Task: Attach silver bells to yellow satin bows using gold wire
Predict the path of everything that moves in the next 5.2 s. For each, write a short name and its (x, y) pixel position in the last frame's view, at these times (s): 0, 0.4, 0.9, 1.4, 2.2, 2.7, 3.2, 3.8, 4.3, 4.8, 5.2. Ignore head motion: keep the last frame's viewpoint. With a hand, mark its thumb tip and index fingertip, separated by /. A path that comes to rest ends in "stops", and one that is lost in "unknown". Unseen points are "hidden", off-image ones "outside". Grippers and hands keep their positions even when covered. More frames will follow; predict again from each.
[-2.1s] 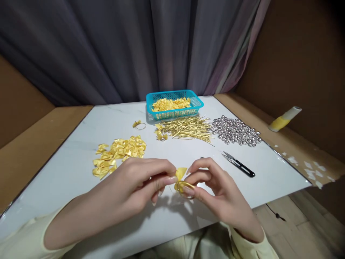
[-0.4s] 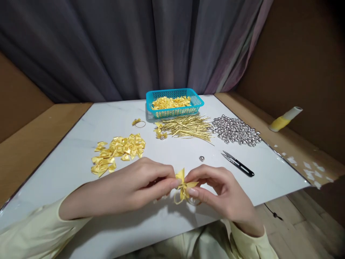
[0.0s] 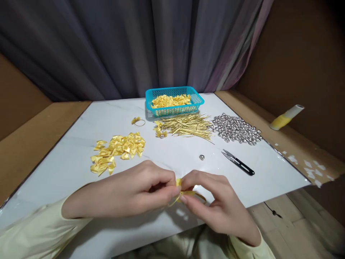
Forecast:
yellow satin bow with gold wire and bell: (181, 190) (181, 192) (179, 209) (182, 210) (184, 195) (184, 197) (186, 201) (186, 197) (185, 193) (187, 181) (189, 175)
left hand: (178, 192)/(159, 207) (179, 191)/(159, 207) (175, 199)/(152, 209) (172, 201)/(150, 209) (181, 190)/(163, 209) (180, 192)/(159, 210) (179, 205)/(160, 209) (178, 199)/(160, 205) (175, 187)/(161, 203) (186, 192)/(170, 208) (184, 171)/(183, 182)
right hand: (182, 199)/(180, 199) (186, 200)/(178, 197) (187, 211)/(179, 217) (190, 212)/(184, 222) (186, 205)/(178, 199) (192, 205)/(183, 208) (194, 208)/(185, 216) (190, 204)/(186, 208) (190, 201)/(188, 204) (190, 187)/(186, 192) (190, 170)/(187, 170)

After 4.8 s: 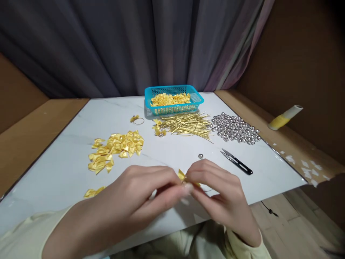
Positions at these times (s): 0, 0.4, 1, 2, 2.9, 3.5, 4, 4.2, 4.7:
yellow satin bow with gold wire and bell: (185, 179) (188, 174) (180, 170) (175, 176) (177, 192) (178, 195) (186, 187) (188, 189) (184, 191)
left hand: (184, 191)/(168, 207) (182, 169)/(181, 181) (176, 161)/(175, 172) (172, 158)/(165, 169) (172, 176)/(168, 189) (169, 180)/(166, 194) (180, 170)/(181, 179) (183, 174)/(185, 181) (178, 177)/(183, 185)
right hand: (189, 185)/(184, 191) (189, 169)/(185, 169) (197, 159)/(192, 163) (201, 180)/(206, 173) (205, 180)/(207, 174) (206, 181)/(210, 178) unknown

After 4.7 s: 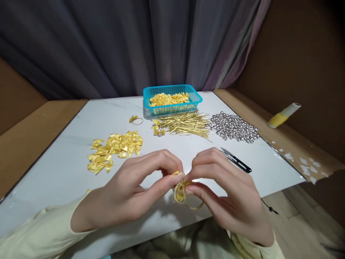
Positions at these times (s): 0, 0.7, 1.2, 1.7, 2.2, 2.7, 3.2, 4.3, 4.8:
yellow satin bow with gold wire and bell: (181, 190) (181, 193) (181, 191) (179, 187) (180, 189) (183, 197) (183, 196) (179, 193) (178, 189)
left hand: (175, 177)/(180, 184) (174, 180)/(177, 188) (175, 175)/(178, 183) (174, 176)/(178, 184) (171, 183)/(180, 195) (171, 186)/(180, 206) (166, 187)/(180, 204) (178, 180)/(179, 189) (171, 172)/(173, 181)
right hand: (189, 186)/(185, 187) (192, 181)/(189, 190) (185, 201)/(193, 181) (193, 181)/(193, 171) (193, 189)/(189, 203) (198, 197)/(196, 218) (203, 194)/(193, 208) (188, 184)/(184, 191) (188, 186)/(188, 194)

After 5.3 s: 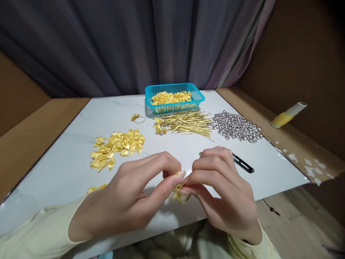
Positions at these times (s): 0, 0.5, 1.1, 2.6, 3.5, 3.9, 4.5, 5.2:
yellow satin bow with gold wire and bell: (180, 191) (179, 187) (178, 182) (184, 170) (180, 178) (179, 179) (178, 178) (179, 182)
left hand: (174, 177)/(178, 184) (176, 174)/(179, 181) (175, 171)/(176, 178) (186, 173)/(189, 163) (183, 177)/(187, 177) (184, 174)/(185, 175) (183, 173)/(184, 175) (185, 180)/(187, 183)
right hand: (189, 179)/(184, 186) (189, 178)/(182, 186) (184, 183)/(186, 192) (193, 164)/(198, 173) (194, 168)/(195, 172) (201, 174)/(196, 164) (202, 187)/(199, 170) (196, 181)/(193, 171)

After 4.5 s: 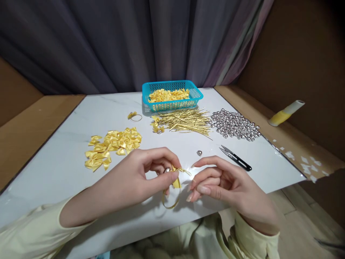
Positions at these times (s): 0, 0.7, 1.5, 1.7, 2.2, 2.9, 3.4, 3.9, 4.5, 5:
yellow satin bow with gold wire and bell: (175, 178) (175, 182) (172, 186) (171, 183) (171, 174) (170, 185) (173, 179) (170, 176) stops
left hand: (180, 173)/(181, 175) (182, 180)/(183, 183) (178, 167)/(179, 178) (177, 165)/(177, 175) (171, 159)/(173, 167) (173, 170)/(177, 177) (173, 175)/(178, 179) (171, 176)/(179, 179) stops
right hand: (199, 187)/(196, 169) (193, 182)/(190, 170) (187, 180)/(183, 181) (187, 180)/(183, 183) (194, 180)/(188, 177) (185, 170)/(179, 181) (190, 165)/(187, 173) (191, 161)/(193, 172) (186, 165)/(186, 162) (187, 160)/(187, 156)

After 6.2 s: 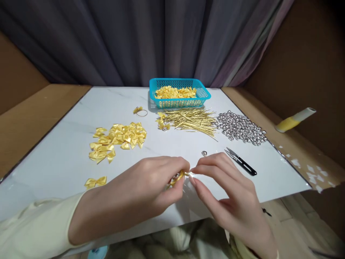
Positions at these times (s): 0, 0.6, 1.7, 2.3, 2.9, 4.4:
yellow satin bow with gold wire and bell: (178, 178) (178, 180) (179, 179) (180, 180) (180, 180) (185, 190)
black thread snips: (241, 162) (241, 162) (241, 162) (241, 162) (237, 154) (214, 151)
left hand: (177, 180)/(187, 179) (176, 178)/(187, 180) (177, 181)/(182, 184) (180, 180)/(183, 186) (178, 178)/(186, 183) (182, 191)/(206, 196)
right hand: (196, 180)/(191, 177) (209, 187)/(193, 193) (199, 180)/(197, 186) (208, 175)/(206, 179) (241, 159)/(236, 158) (201, 173)/(208, 180)

